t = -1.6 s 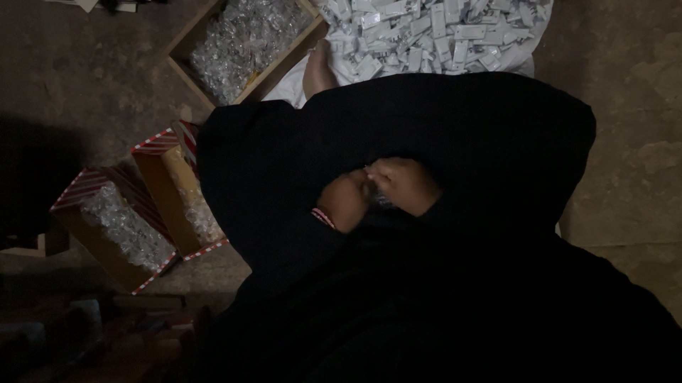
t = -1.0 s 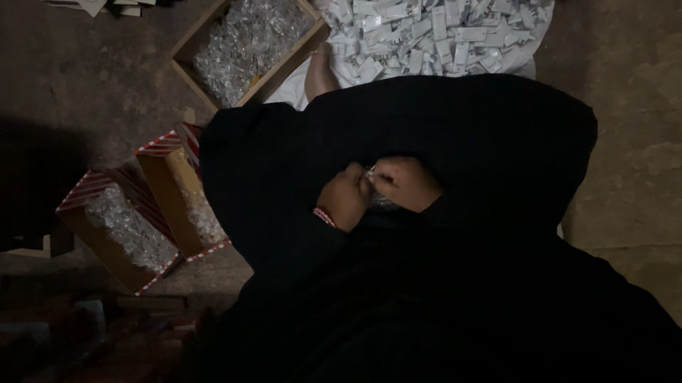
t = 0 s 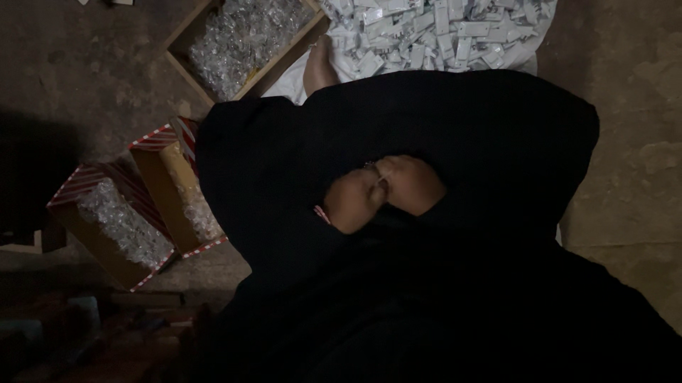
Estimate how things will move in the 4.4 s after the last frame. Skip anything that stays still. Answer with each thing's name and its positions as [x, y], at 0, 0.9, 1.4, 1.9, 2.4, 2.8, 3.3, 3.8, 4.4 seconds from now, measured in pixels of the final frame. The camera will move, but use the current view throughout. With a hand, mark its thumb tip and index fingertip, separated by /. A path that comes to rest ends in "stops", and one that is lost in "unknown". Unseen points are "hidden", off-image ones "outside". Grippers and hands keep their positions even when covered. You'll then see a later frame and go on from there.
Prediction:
thin metal tool: [365, 163] [360, 155] [365, 160] [361, 154] [355, 153] [356, 162] [356, 172] [350, 155] [353, 157]
left hand: [381, 185]/[376, 189] [368, 168]/[370, 172] [369, 177]/[368, 182] [368, 167]/[368, 173] [357, 172]/[360, 172] [185, 178]/[172, 180] [345, 183]/[339, 178] [357, 169]/[361, 170] [366, 170]/[369, 170]
right hand: [380, 180]/[380, 171] [378, 161]/[375, 165] [377, 173]/[373, 172] [376, 175]/[370, 167] [384, 170]/[381, 168] [391, 151]/[390, 150] [389, 155]/[389, 155] [381, 178]/[381, 177] [382, 174]/[378, 157]

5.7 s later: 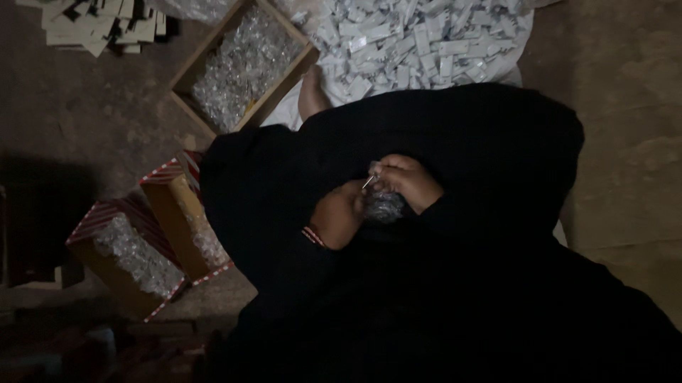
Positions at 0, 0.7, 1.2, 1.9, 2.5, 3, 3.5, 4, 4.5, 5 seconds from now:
thin metal tool: [368, 182] [354, 175] [345, 170] [393, 221] [351, 183] [353, 180] [354, 180] [359, 185] [356, 190] [353, 183]
small clear plastic piece: [375, 171] [369, 175] [359, 188] stops
left hand: [361, 194]/[364, 189] [360, 189]/[357, 192] [349, 185]/[342, 183] [383, 224]/[389, 223] [357, 196]/[359, 194] [358, 193]/[360, 196] [356, 194]/[353, 196] [359, 194]/[357, 198] stops
right hand: [379, 167]/[373, 172] [367, 181]/[363, 169] [362, 201]/[368, 199] [371, 195]/[368, 193] [365, 186]/[361, 184] [369, 184]/[365, 187] [365, 194]/[360, 192] [367, 192]/[362, 191] [367, 194]/[360, 190] [368, 199]/[358, 188]

